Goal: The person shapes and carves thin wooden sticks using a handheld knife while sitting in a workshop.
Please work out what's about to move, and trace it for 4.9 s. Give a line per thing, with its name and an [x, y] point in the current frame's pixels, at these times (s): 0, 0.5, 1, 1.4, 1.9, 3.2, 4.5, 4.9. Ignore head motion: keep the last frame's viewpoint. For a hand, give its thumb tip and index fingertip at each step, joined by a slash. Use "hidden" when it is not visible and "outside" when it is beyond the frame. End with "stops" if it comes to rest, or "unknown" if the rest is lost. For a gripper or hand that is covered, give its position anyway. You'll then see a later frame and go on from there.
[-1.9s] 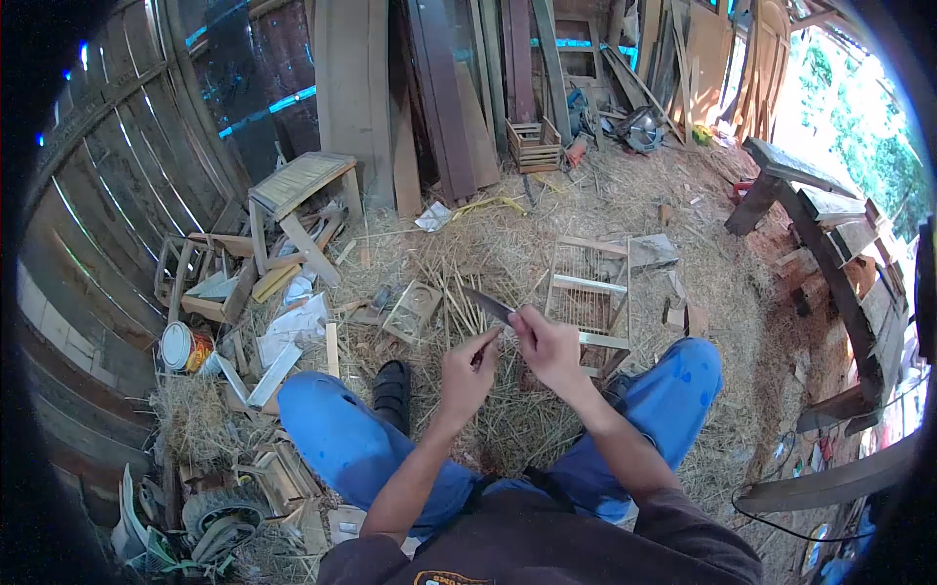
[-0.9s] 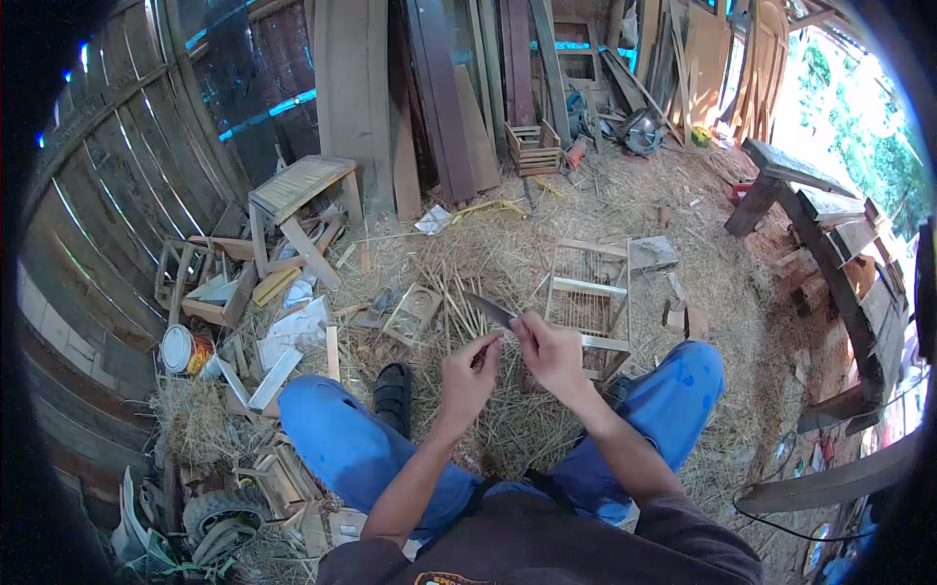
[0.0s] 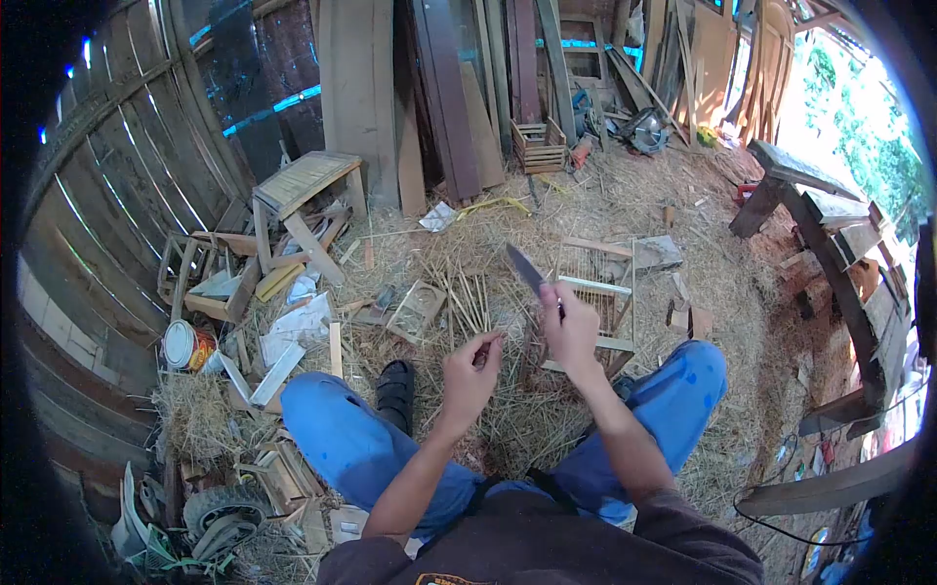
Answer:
steel-bladed knife: [539, 284] [529, 302] [521, 311] [529, 300] [538, 301] [524, 316] [522, 309] [548, 281]
right hand: [545, 292]/[548, 297] [541, 305]/[545, 306] [530, 320]/[531, 320] [536, 307]/[540, 310] [544, 305]/[547, 311] [538, 311]/[543, 322] [536, 309]/[542, 319] [548, 294]/[550, 298]

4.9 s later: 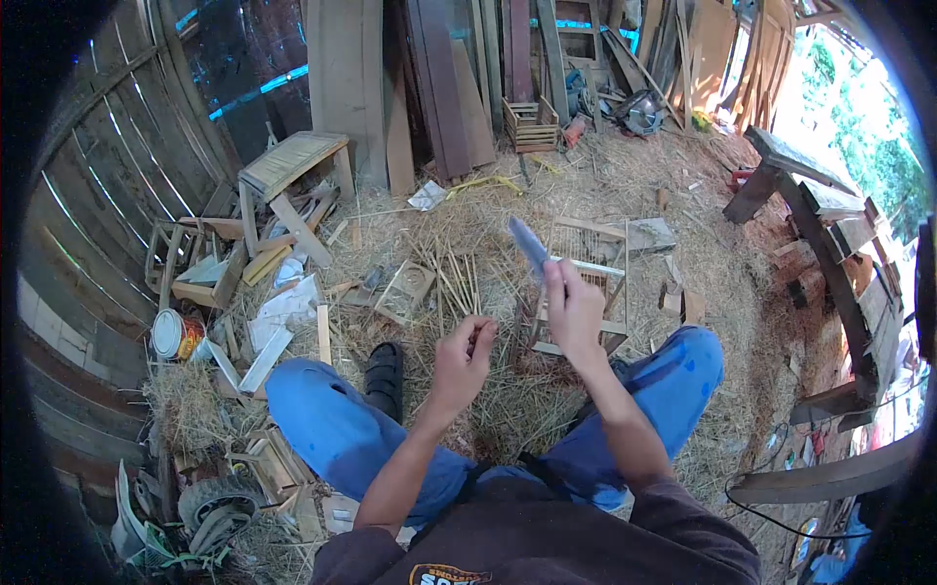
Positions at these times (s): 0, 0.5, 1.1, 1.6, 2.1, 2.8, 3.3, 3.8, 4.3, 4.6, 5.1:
steel-bladed knife: [542, 262] [535, 266] [511, 300] [501, 308] [507, 306] [551, 266] [571, 251] [562, 273] [584, 253] [551, 271] [570, 265]
thin wooden stick: [508, 307] [512, 307] [505, 316] [502, 317] [497, 319] [521, 304] [522, 298] [521, 300] [527, 298] stops
right hand: [541, 275]/[544, 280] [541, 270]/[546, 280] [524, 295]/[531, 305] [516, 302]/[523, 309] [500, 314]/[518, 316] [556, 269]/[559, 287] [576, 258]/[574, 273] [567, 276]/[565, 288] [584, 262]/[575, 272] [557, 276]/[555, 289] [573, 269]/[572, 285]

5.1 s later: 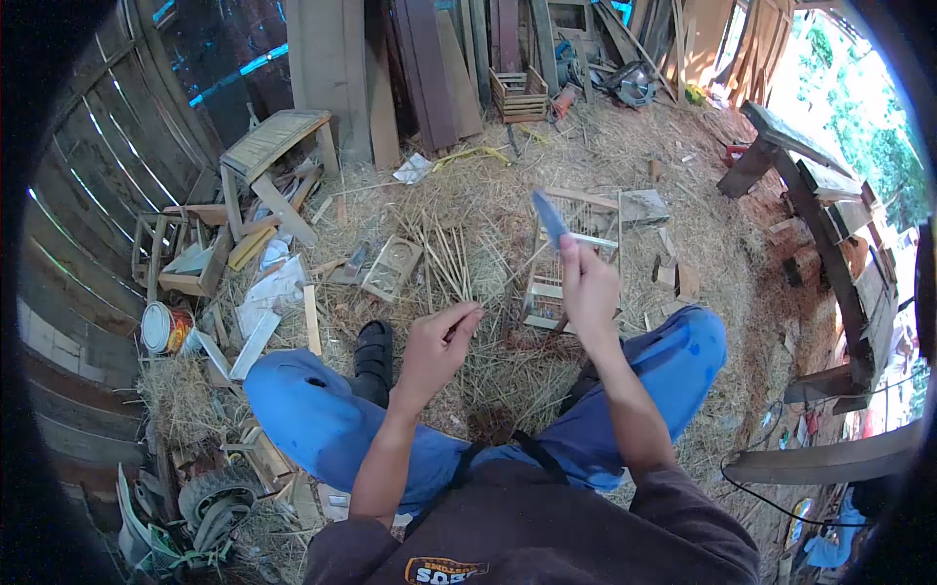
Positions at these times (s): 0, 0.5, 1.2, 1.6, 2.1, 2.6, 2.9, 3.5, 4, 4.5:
steel-bladed knife: [562, 237] [521, 265] [556, 236] [542, 243] [556, 239] [560, 234] [563, 227] [571, 228] [545, 244] [536, 252]
right hand: [566, 242]/[564, 259] [531, 273]/[527, 272] [557, 245]/[553, 249] [544, 255]/[540, 255] [558, 247]/[554, 252] [565, 244]/[562, 243] [570, 235]/[565, 237] [573, 233]/[570, 241] [552, 251]/[551, 256] [546, 259]/[544, 257]

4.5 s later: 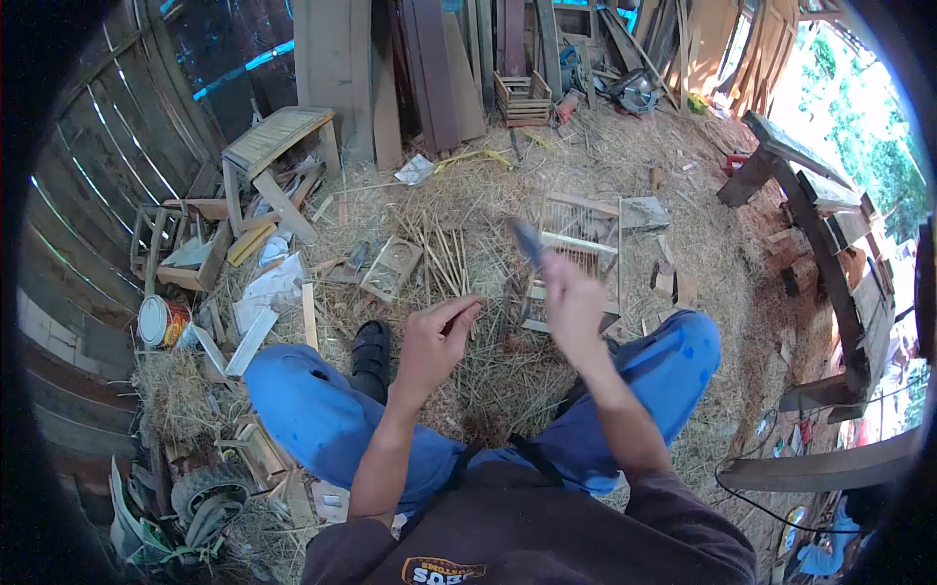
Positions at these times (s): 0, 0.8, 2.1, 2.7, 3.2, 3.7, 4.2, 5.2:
steel-bladed knife: [539, 256] [590, 229] [583, 232] [541, 255] [508, 274] [546, 241] [506, 279] [506, 284]
thin wooden stick: [520, 271] [526, 263] [531, 265] [524, 273] [504, 279] [511, 270] [503, 287] [506, 282]
right hand: [549, 263]/[546, 261] [597, 235]/[590, 247] [583, 240]/[579, 247] [548, 265]/[544, 266] [526, 272]/[526, 278] [551, 247]/[547, 255] [525, 281]/[522, 278] [517, 284]/[521, 296]

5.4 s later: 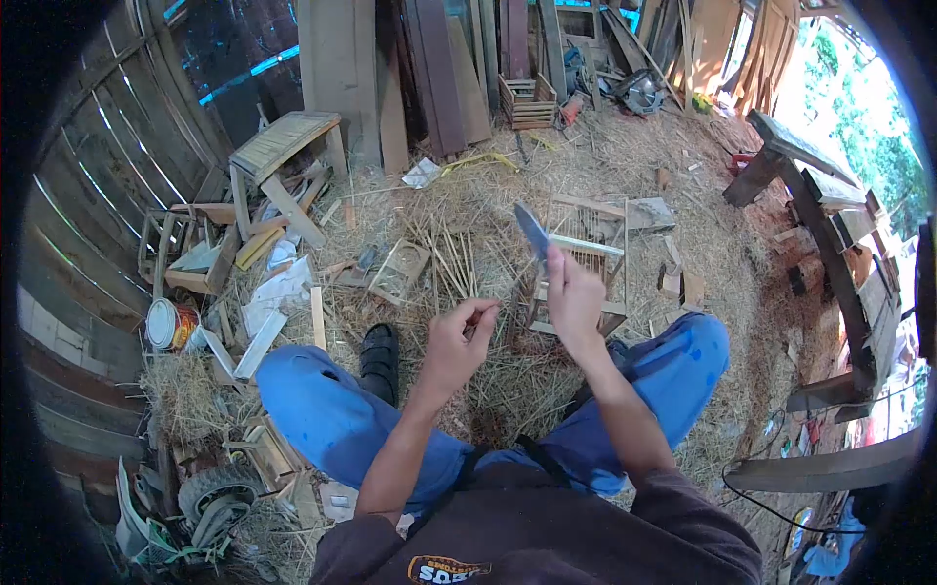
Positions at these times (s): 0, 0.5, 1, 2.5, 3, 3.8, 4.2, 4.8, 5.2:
steel-bladed knife: [545, 249] [519, 278] [549, 237] [530, 260] [558, 234] [530, 269] [508, 279] [492, 290] [500, 276]
thin wooden stick: [517, 281] [512, 293] [519, 279] [515, 276] [519, 264] [516, 276] [500, 284] [481, 295] [486, 291]
left hand: [491, 314]/[492, 306] [488, 314]/[489, 305] [490, 310]/[491, 303] [487, 305]/[492, 293] [481, 305]/[485, 287] [485, 309]/[489, 292] [481, 304]/[484, 295] [473, 301]/[464, 295] [473, 303]/[464, 298]
right hand: [550, 254]/[547, 257] [535, 274]/[531, 273] [550, 251]/[543, 250] [542, 261]/[543, 271] [555, 245]/[550, 247] [542, 270]/[540, 274] [525, 278]/[524, 278] [505, 288]/[510, 293] [499, 289]/[507, 298]

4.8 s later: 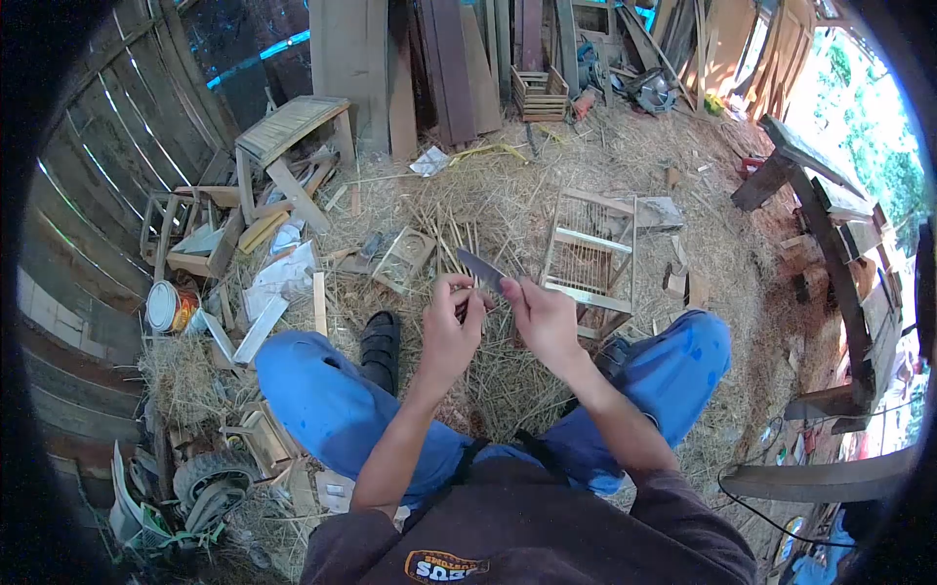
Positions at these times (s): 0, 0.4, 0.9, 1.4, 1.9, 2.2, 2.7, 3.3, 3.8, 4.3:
steel-bladed knife: [499, 282] [508, 268] [551, 241] [548, 256] [520, 291] [514, 292] [513, 292] [494, 288] [491, 290] [505, 281]
left hand: [481, 293]/[471, 285] [480, 294]/[471, 289] [483, 290]/[489, 280] [469, 298]/[473, 286] [465, 283]/[451, 254] [486, 295]/[473, 272] [486, 289]/[488, 295] [477, 289]/[481, 286] [484, 294]/[487, 288] [487, 300]/[492, 299]
right hand: [514, 280]/[518, 285] [507, 281]/[515, 291] [546, 248]/[548, 259] [539, 270]/[555, 257] [507, 305]/[520, 315] [498, 305]/[507, 319] [498, 303]/[500, 317] [500, 296]/[493, 274] [500, 300]/[489, 272] [516, 291]/[506, 264]

